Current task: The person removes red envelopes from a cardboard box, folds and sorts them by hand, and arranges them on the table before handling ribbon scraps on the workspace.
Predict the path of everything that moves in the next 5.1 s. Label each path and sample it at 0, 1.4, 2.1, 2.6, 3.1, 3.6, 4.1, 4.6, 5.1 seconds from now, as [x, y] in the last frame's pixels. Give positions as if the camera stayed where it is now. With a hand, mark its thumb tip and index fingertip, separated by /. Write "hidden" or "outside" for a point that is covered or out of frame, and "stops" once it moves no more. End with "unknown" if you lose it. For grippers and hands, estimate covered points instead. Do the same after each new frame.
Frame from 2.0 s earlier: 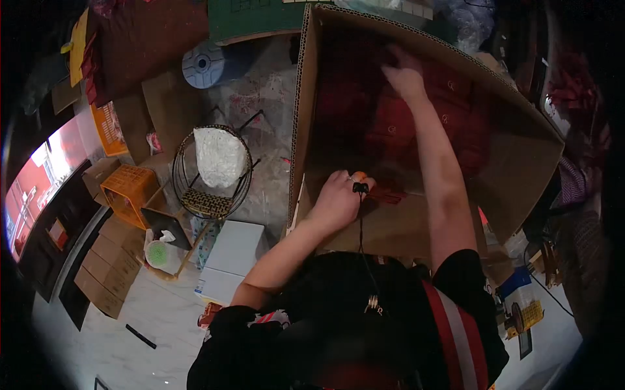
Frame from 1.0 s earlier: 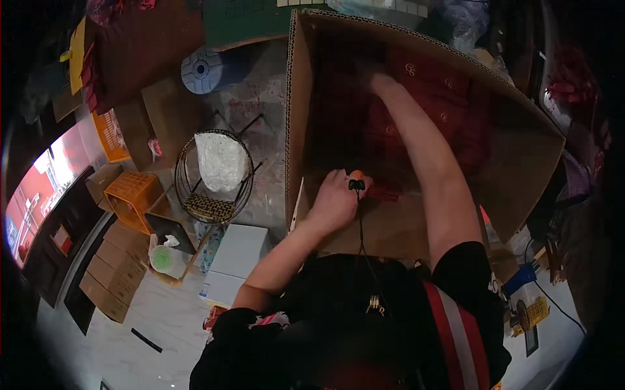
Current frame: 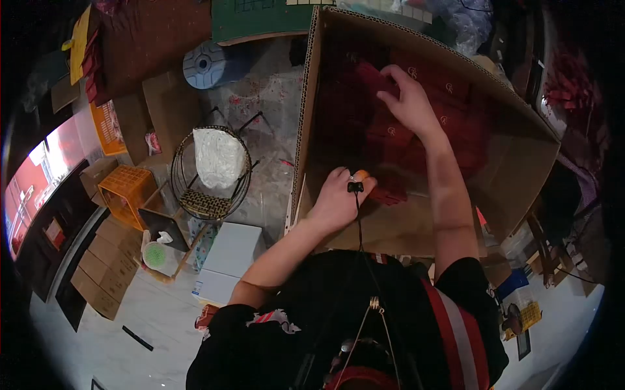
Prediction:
stack of red envelopes with gold logo: [383, 194] [397, 209] [399, 209] [402, 216] [358, 311] [213, 297] [190, 268] [177, 290] [171, 287]
left hand: [358, 193]/[374, 179] [376, 210]/[389, 190] [378, 213]/[386, 193] [375, 217]/[388, 194] [312, 296]/[325, 235] [191, 280]/[203, 252] [174, 259]/[180, 232] [177, 282]/[178, 246] [173, 277]/[173, 238]
right hand: [383, 91]/[383, 74] [419, 76]/[444, 72] [419, 110]/[420, 115] [441, 136]/[432, 132] [487, 240]/[492, 213] [255, 336]/[243, 314] [157, 357]/[139, 329] [181, 286]/[157, 259] [161, 274]/[154, 256]

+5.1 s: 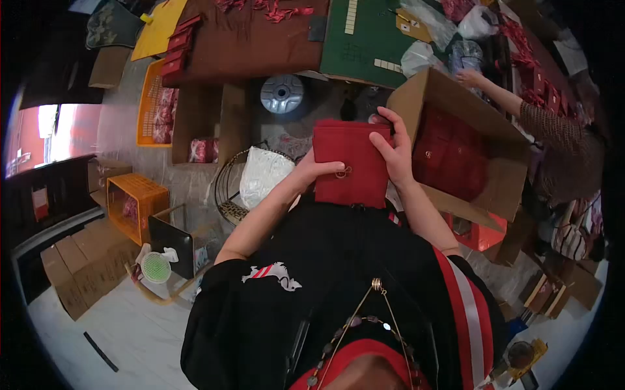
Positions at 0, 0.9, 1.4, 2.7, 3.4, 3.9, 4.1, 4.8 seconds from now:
stack of red envelopes with gold logo: [352, 163] [271, 94] [196, 58] [191, 58] stops
left hand: [343, 165]/[345, 141] [257, 97]/[265, 92] [194, 61]/[193, 63] [199, 71]/[202, 73] [399, 103]/[404, 102] [443, 139]/[450, 139] [436, 145]/[444, 149] [427, 146]/[433, 155]
right hand: [375, 131]/[376, 116] [302, 64]/[304, 68] [272, 85]/[274, 89] [282, 88]/[283, 93] [422, 147]/[418, 146] [426, 165]/[421, 169] [424, 170]/[418, 175] [431, 165]/[423, 181]

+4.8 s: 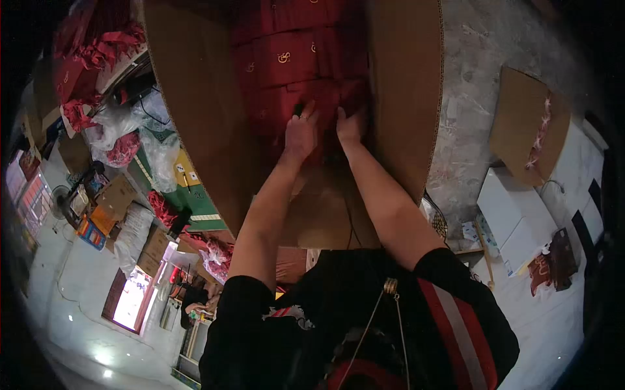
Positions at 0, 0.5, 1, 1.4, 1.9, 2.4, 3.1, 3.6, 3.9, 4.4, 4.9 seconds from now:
stack of red envelopes with gold logo: [322, 117] [322, 128] [312, 128] [303, 175] [283, 191] [268, 190] [346, 227] [343, 221] [343, 217] [340, 220] [335, 223]
left hand: [313, 127]/[319, 107] [312, 114]/[280, 112] [287, 127]/[276, 124] [283, 170]/[278, 161] [269, 198]/[263, 189] [269, 200]/[263, 193] [336, 232]/[325, 220] [343, 228]/[328, 221] [344, 226]/[327, 219] [341, 228]/[326, 220] [338, 231]/[324, 223]
right hand: [336, 108]/[365, 102] [341, 111]/[365, 104] [338, 113]/[359, 102] [318, 99]/[311, 78] [257, 130]/[254, 116] [266, 130]/[256, 116] [334, 111]/[328, 105] [344, 105]/[340, 105] [314, 104]/[293, 103] [283, 113]/[273, 114] [301, 115]/[288, 116]

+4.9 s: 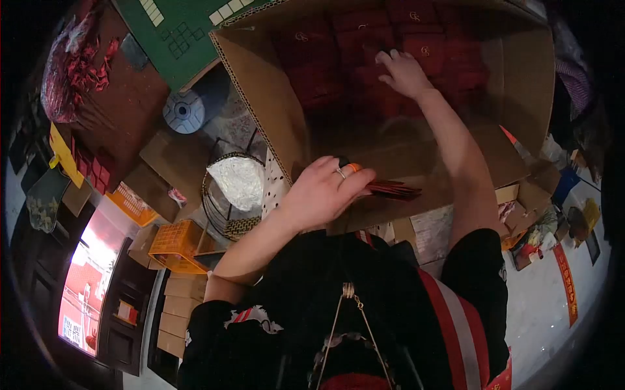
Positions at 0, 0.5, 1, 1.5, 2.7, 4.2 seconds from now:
right hand: [384, 74]/[379, 60] [403, 103]/[398, 96] [370, 53]/[371, 42] [387, 57]/[377, 41] [394, 75]/[388, 58] [411, 69]/[399, 44]

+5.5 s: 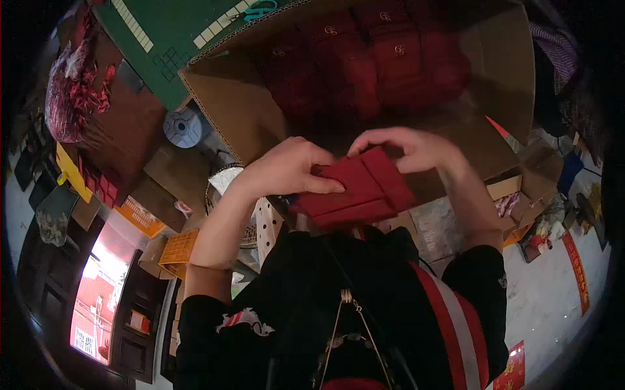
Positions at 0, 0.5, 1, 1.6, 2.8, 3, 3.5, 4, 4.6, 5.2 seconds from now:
stack of red envelopes with gold logo: [353, 190] [357, 220] [356, 210] [354, 203] [354, 220] [353, 227] [241, 340] [207, 275] [175, 260] [203, 274]
left hand: [336, 193]/[324, 176] [325, 229]/[330, 209] [327, 217]/[328, 199] [327, 212]/[324, 195] [328, 230]/[327, 209] [325, 230]/[324, 208] [205, 325]/[184, 309] [177, 284]/[176, 252] [159, 262]/[144, 230] [191, 282]/[169, 246]
right hand: [376, 174]/[352, 160] [352, 99]/[343, 90] [350, 121]/[347, 116] [332, 49]/[331, 38] [348, 49]/[346, 41] [379, 53]/[376, 41] [259, 289]/[258, 241] [202, 270]/[196, 250] [199, 286]/[195, 230] [204, 297]/[176, 225]

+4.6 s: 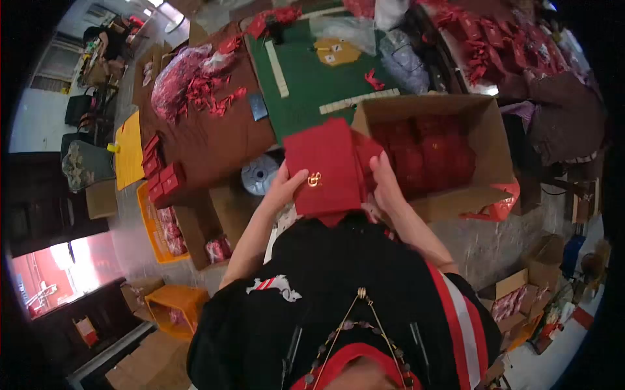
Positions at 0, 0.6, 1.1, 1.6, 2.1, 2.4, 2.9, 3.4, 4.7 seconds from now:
stack of red envelopes with gold logo: [327, 169] [357, 172] [351, 171] [333, 190] [306, 196] [270, 187] [191, 189] [162, 160] [168, 151]
left hand: [306, 170]/[302, 151] [338, 181]/[328, 159] [344, 181]/[332, 156] [316, 184]/[281, 140] [287, 174]/[287, 157] [250, 166]/[258, 158] [180, 191]/[187, 183] [162, 165]/[164, 167] [199, 221]/[203, 221]
right hand: [373, 156]/[364, 148] [376, 159]/[374, 128] [381, 162]/[373, 140] [354, 181]/[341, 160] [325, 182]/[326, 150] [279, 162]/[281, 135] [196, 173]/[198, 160] [162, 159]/[166, 151] [166, 153]/[181, 142]

